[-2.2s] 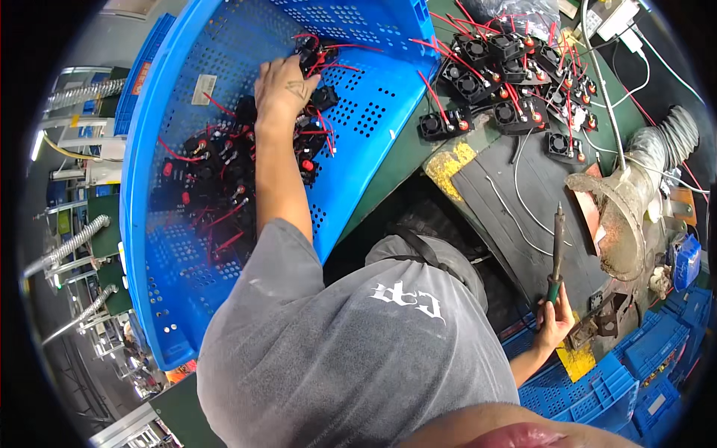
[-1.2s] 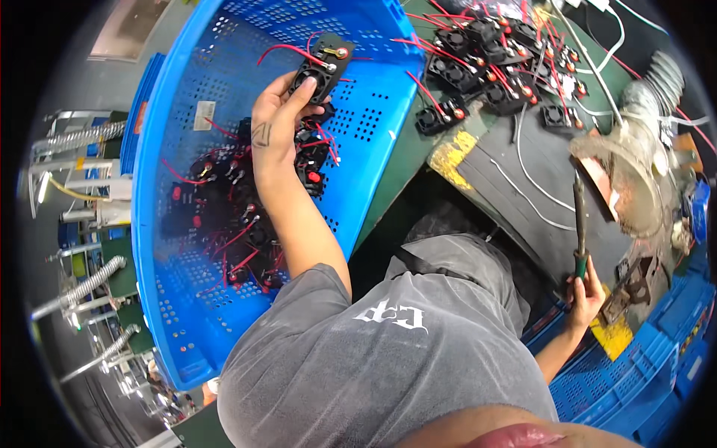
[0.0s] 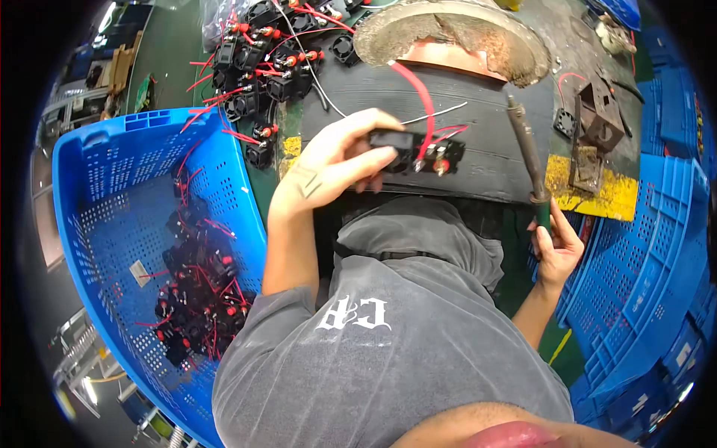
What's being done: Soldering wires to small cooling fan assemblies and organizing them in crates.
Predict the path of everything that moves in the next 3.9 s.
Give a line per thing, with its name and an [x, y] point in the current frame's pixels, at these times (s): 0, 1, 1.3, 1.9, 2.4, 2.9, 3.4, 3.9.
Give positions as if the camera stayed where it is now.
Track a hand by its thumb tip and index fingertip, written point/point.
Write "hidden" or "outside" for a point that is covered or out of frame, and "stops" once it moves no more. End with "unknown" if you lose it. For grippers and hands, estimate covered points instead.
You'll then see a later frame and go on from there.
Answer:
black fan assembly with red wires: [417, 152] [445, 81] [444, 81] [446, 83] [451, 88] [449, 88] [456, 93] [457, 83]
green-handled soldering iron: [538, 185] [579, 202] [576, 205] [570, 205] stops
left hand: [392, 154]/[401, 137] [438, 80]/[435, 70] [433, 86]/[422, 67] [427, 98]/[435, 61] [425, 92]/[443, 64] [452, 97]/[446, 70] [458, 67]/[446, 61] [452, 55]/[450, 43]
right hand: [537, 228]/[553, 197] [565, 255]/[584, 228] [560, 257]/[580, 230] [556, 257]/[576, 228] stops

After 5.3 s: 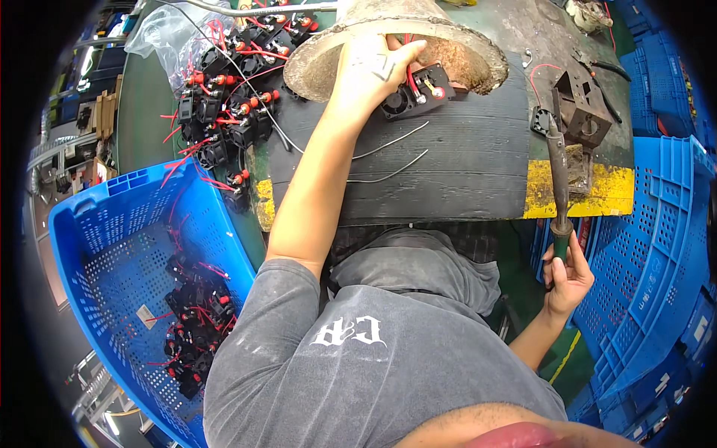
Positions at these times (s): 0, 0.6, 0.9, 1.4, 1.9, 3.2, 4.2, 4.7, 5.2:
black fan assembly with red wires: [414, 92] [407, 92] [405, 94] [411, 92] [415, 98] [406, 104] [403, 103] [395, 102] [395, 102]
green-handled soldering iron: hidden [561, 208] [561, 209] [559, 207] hidden [558, 209] [532, 203] [515, 207] [519, 233]
short piece of solder wire: [365, 181] [365, 181] [365, 181] [365, 181] [365, 181] [365, 181] [365, 181] [365, 181] [359, 201]
left hand: [423, 48]/[405, 64] [424, 46]/[405, 56] [421, 49]/[403, 47] [415, 49]/[398, 48] [401, 122]/[414, 74] [384, 109]/[399, 80] [384, 118]/[386, 83] [379, 189]/[376, 176] [375, 184]/[374, 180]

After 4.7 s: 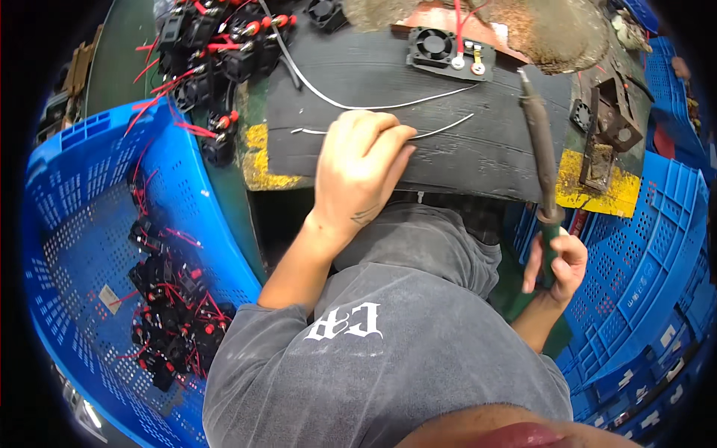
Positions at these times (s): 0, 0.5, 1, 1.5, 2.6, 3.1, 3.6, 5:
green-handled soldering iron: [548, 193] [571, 224] [597, 188] [603, 175] [580, 138] [582, 130] [582, 127] [587, 123]
short piece of solder wire: [417, 137] [402, 160] [380, 81] [393, 48] [419, 37] [421, 37] hidden [431, 37]
left hand: [404, 150]/[408, 133] [401, 143]/[404, 138] [386, 77]/[380, 73] [385, 67]/[383, 58] [411, 54]/[418, 42] [416, 55]/[422, 41] unknown
right hand: [556, 265]/[555, 235] [586, 316]/[579, 294] [623, 287]/[618, 212] [642, 255]/[630, 220] [632, 192]/[610, 175] [638, 182]/[616, 164] [637, 177]/[615, 160] [640, 171]/[620, 155]

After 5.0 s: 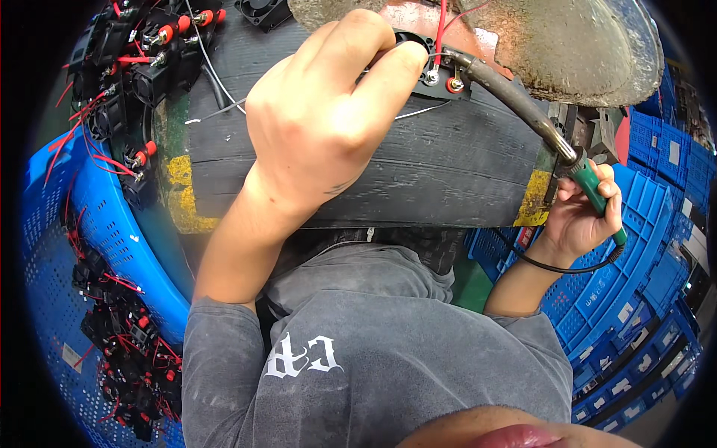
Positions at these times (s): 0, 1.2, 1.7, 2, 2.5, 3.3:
short piece of solder wire: [428, 55] [407, 56] [408, 58] [409, 56] [409, 56] [422, 53]
left hand: [411, 67]/[430, 51] [384, 63]/[395, 48] [380, 64]/[393, 49] [376, 64]/[393, 47] [388, 65]/[410, 47] [376, 71]/[409, 53]
right hand: [617, 205]/[598, 188] [629, 210]/[608, 194] [627, 206]/[607, 190] [629, 204]/[608, 186] [631, 205]/[610, 189] [633, 212]/[609, 198]

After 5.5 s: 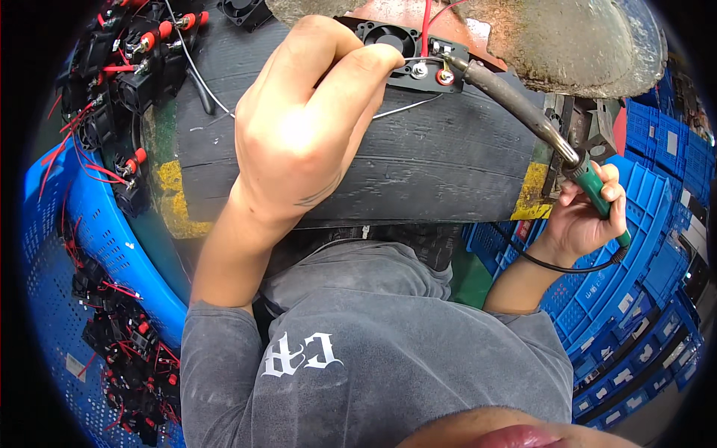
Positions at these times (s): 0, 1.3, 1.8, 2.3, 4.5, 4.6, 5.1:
short piece of solder wire: hidden [414, 62] [416, 59] [418, 55] [428, 55] stops
right hand: [623, 207]/[602, 194] [622, 197]/[603, 191] [622, 193]/[603, 188] [621, 189]/[602, 180] stops

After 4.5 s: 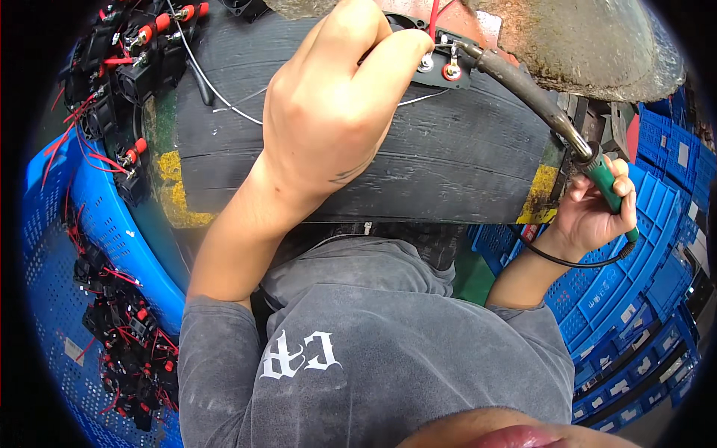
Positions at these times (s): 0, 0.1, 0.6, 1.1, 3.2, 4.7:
short piece of solder wire: [435, 46] [435, 45] [432, 44] hidden hidden [386, 36]
right hand: [634, 199]/[615, 188] [634, 200]/[615, 189] [634, 198]/[615, 186] [632, 200]/[614, 187] [633, 197]/[614, 187] [635, 216]/[616, 207]

